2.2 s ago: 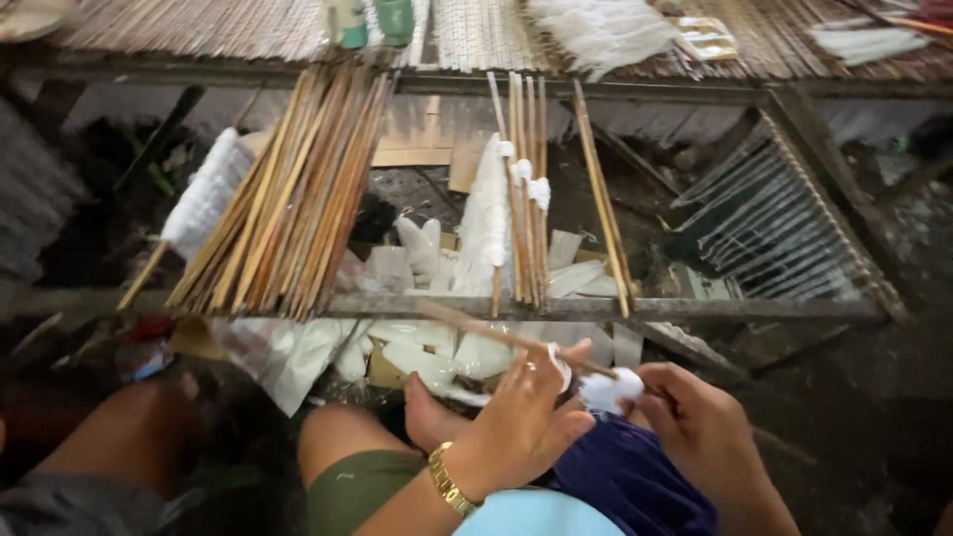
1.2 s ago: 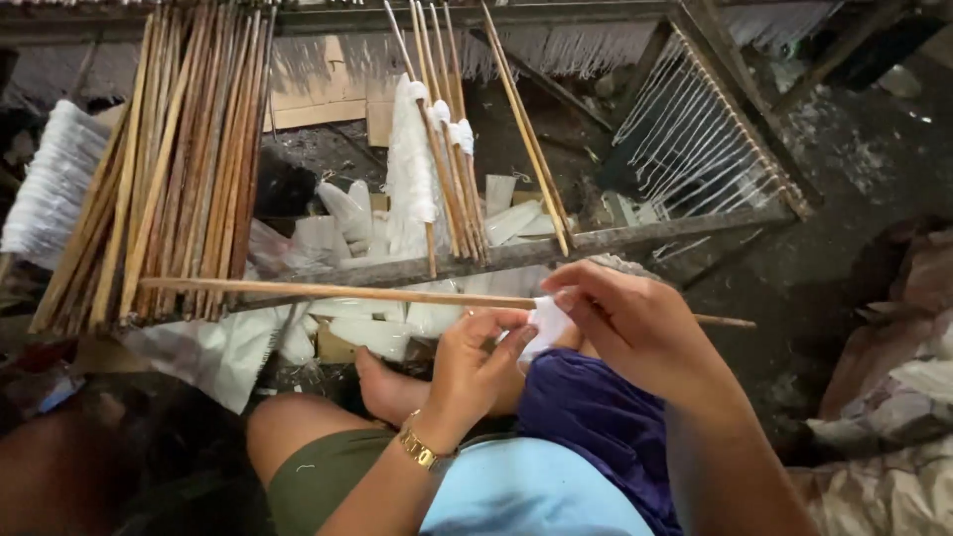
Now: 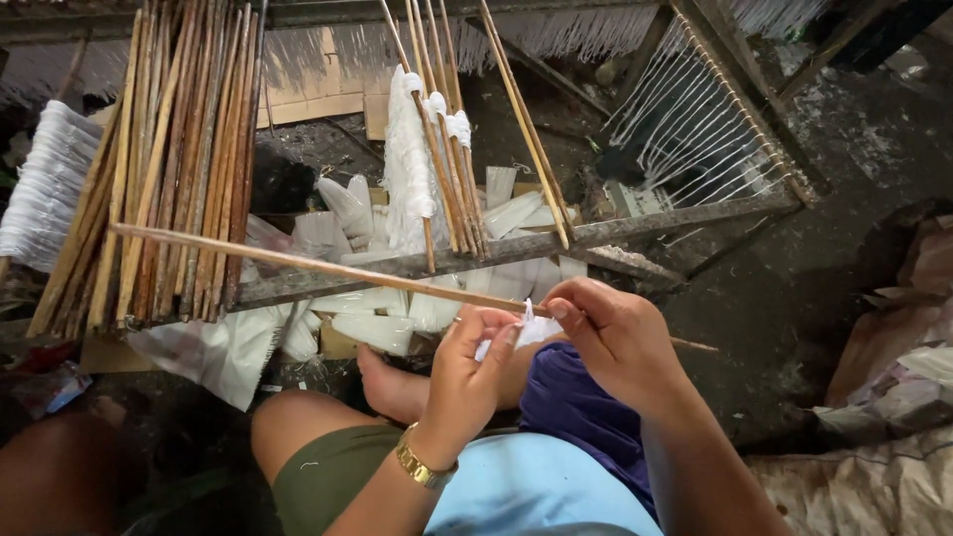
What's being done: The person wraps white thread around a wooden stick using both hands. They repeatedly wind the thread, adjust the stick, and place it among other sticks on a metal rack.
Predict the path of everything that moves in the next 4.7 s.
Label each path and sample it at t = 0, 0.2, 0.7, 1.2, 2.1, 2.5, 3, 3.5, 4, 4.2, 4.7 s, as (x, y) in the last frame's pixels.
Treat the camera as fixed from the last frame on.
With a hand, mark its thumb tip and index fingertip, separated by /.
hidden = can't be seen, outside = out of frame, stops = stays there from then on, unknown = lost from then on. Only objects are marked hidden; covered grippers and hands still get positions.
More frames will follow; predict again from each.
long wooden stick: (417, 286) (416, 279) (434, 288) (426, 292) (444, 285) (444, 288) (463, 285) (517, 249) (454, 266) (430, 253) (541, 265)
bundle of white threads: (532, 328) (535, 325) (528, 339) (535, 328) (528, 341) (542, 328) (544, 329) (580, 300) (536, 330) (528, 326) (579, 304)
left hand: (512, 328)/(517, 327) (502, 325)/(509, 320) (456, 307)/(474, 310) (513, 333)/(516, 328) (470, 308)/(476, 307) (463, 305)/(464, 281) (440, 300)/(455, 323) (438, 396)/(426, 395) (444, 286)/(474, 308) (419, 272)/(440, 295) (312, 258)/(326, 264)
right hand: (557, 303)/(545, 312) (552, 305)/(548, 311) (544, 318)/(554, 315) (543, 315)/(545, 309) (547, 310)/(556, 296) (565, 311)/(548, 294) (574, 301)/(553, 288) (611, 270)/(590, 244) (581, 287)/(541, 257) (547, 288)/(528, 264) (610, 279)/(601, 268)

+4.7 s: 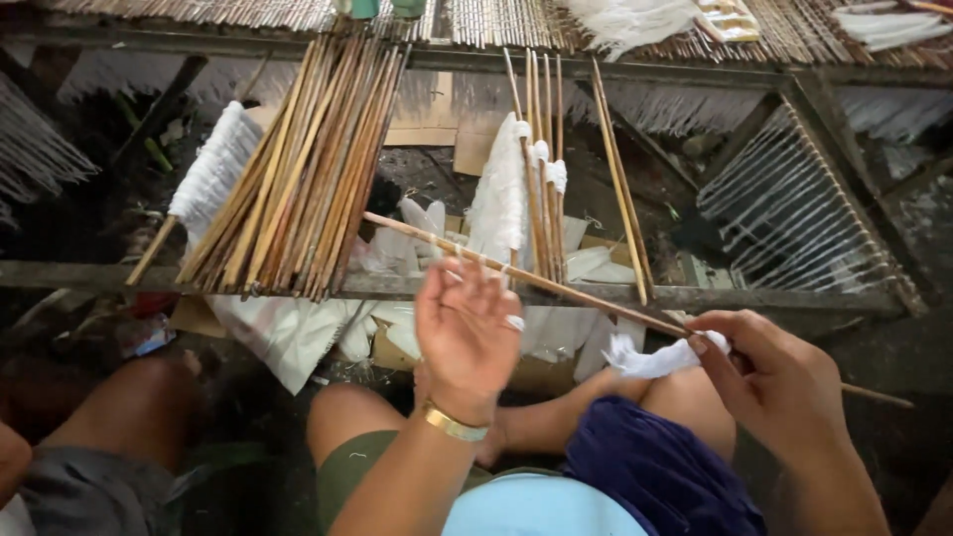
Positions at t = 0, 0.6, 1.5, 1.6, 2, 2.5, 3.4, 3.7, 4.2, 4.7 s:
long wooden stick: (633, 314) (649, 305) (559, 334) (547, 332) (510, 333) (511, 319) (492, 326) (486, 318) (488, 306) (487, 293)
bundle of white threads: (664, 359) (671, 371) (646, 402) (647, 398) (633, 399) (646, 391) (644, 390) (628, 393) (635, 388) (637, 382)
left hand: (435, 265)/(449, 272) (428, 277)/(446, 303) (585, 341)/(607, 339) (599, 352)/(613, 346) (654, 410)/(649, 377) (633, 397)/(636, 397) (640, 409)/(627, 379) (609, 372)/(625, 368) (602, 368)/(616, 366) (599, 372)/(590, 354)
right hand: (701, 341)/(693, 328) (742, 331)/(733, 317) (703, 382)/(687, 360) (700, 378)/(679, 353) (674, 384)/(656, 370) (675, 386)/(661, 368) (673, 377)/(654, 362) (657, 380)/(653, 368) (659, 375)/(661, 373) (676, 365)/(662, 353)

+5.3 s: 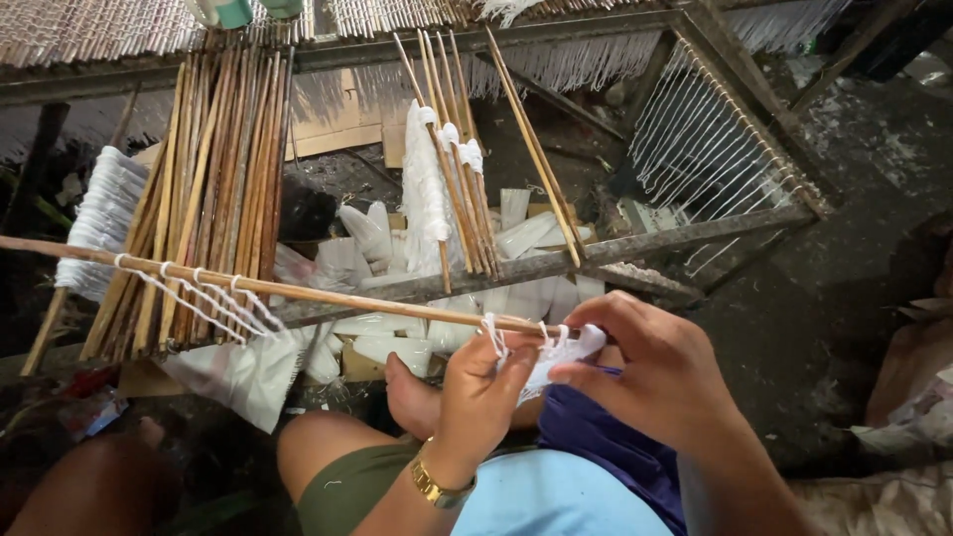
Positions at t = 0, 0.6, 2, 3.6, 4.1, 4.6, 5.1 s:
long wooden stick: (380, 305) (383, 308) (387, 312) hidden hidden (543, 234) (351, 350)
bundle of white threads: (563, 353) (564, 349) (557, 360) hidden hidden (696, 328) (568, 376)
left hand: (532, 349)/(543, 345) (550, 360)/(549, 349) (452, 330)/(473, 347) (358, 301)/(353, 287) (306, 231)/(304, 170) (462, 311)/(483, 314) (522, 341)/(560, 366)
right hand: (555, 368)/(577, 325) (588, 325)/(586, 328) (576, 332)/(598, 328) unknown

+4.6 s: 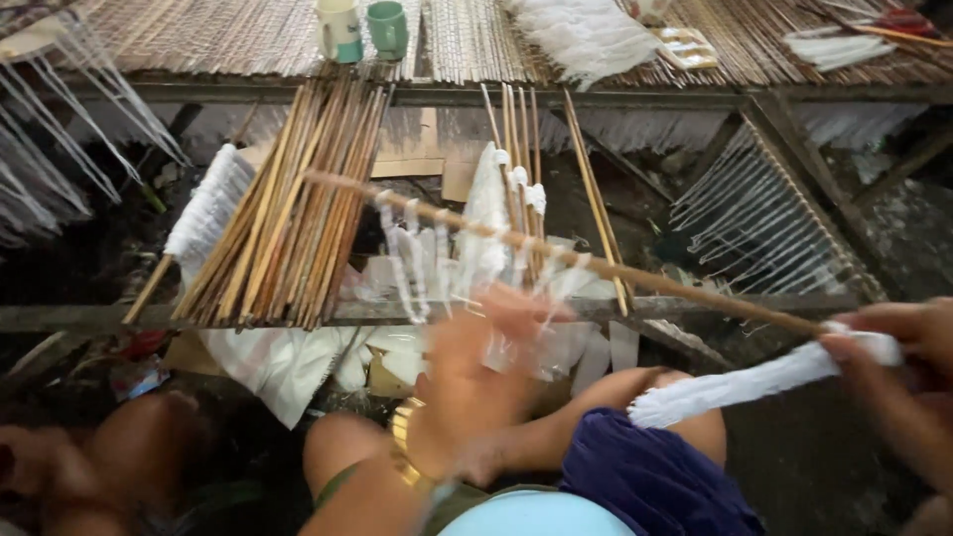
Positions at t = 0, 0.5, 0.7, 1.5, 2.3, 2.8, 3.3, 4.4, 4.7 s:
long wooden stick: (610, 271) (436, 338) (435, 320) (431, 319) (431, 307) (437, 300) (440, 292) (421, 293) (400, 275)
bundle of white threads: (752, 381) (628, 398) (647, 384) (639, 393) (622, 398) (624, 389) (642, 386) (622, 384) (627, 379)
left hand: (546, 318)/(558, 327) (590, 358)/(618, 390) (614, 370)/(628, 348) (628, 383)/(620, 373) (574, 355)/(585, 353) (547, 352)/(564, 339) (647, 407)/(623, 386) (509, 336)/(536, 356) (534, 337)/(538, 370)
right hand: (832, 343)/(843, 325) (679, 388)/(671, 376) (682, 364)/(662, 356) (645, 376)/(671, 368) (642, 372)/(669, 367) (648, 366)/(664, 368) (675, 351)/(654, 353) (660, 361)/(668, 358) (645, 356)/(655, 356)

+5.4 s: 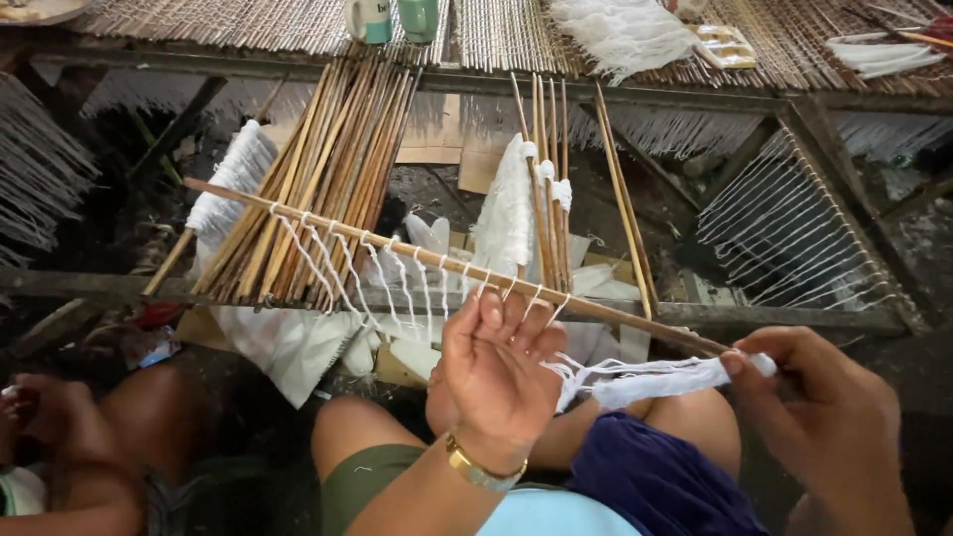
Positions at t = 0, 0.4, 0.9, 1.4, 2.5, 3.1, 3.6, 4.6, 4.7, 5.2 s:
long wooden stick: (484, 275) (540, 234) (448, 256) (451, 272) (439, 265) (438, 250) (435, 255) (436, 262) (433, 259) (389, 224)
bundle of white threads: (677, 380) (752, 380) (691, 371) (680, 396) (678, 381) (669, 378) (653, 381) (663, 386) (662, 388) (646, 361)
left hand: (480, 302)/(491, 328) (451, 353)/(469, 375) (690, 384)/(690, 355) (633, 356)/(641, 341) (670, 397)/(654, 374) (637, 356)/(651, 357) (628, 348)/(649, 348) (551, 331)/(560, 334) (567, 336)/(594, 353) (501, 297)/(522, 309)
right hand: (733, 360)/(741, 360) (829, 334)/(845, 318) (752, 353)/(737, 351) (711, 362)/(712, 362) (719, 349)/(697, 350) (695, 357)/(694, 346) (697, 355)/(693, 342) (701, 359)/(692, 351) (696, 356)/(685, 352) (683, 346)/(677, 334)

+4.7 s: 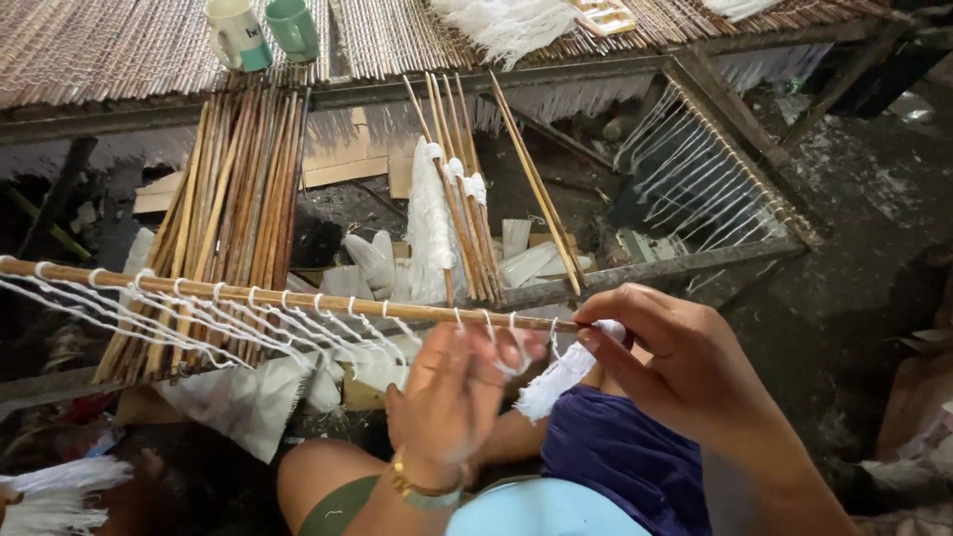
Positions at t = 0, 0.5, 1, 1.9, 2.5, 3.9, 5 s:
long wooden stick: (305, 299) (256, 271) (312, 178) (265, 227) (251, 268) (254, 268) (246, 346)
bundle of white threads: (564, 372) (549, 348) (594, 317) (567, 347) (565, 332) (571, 341) (580, 313)
left hand: (464, 343)/(491, 355) (394, 319)/(413, 328) (436, 359)/(456, 380) (549, 343)/(554, 329) (557, 346)/(562, 330) (544, 344)/(559, 333) (377, 347)/(400, 330)
right hand: (588, 334)/(580, 332) (577, 326)/(572, 315) (640, 241)/(630, 236) (598, 304)/(571, 292) (583, 315)/(571, 291) (576, 322)/(579, 303) (643, 244)/(627, 236)

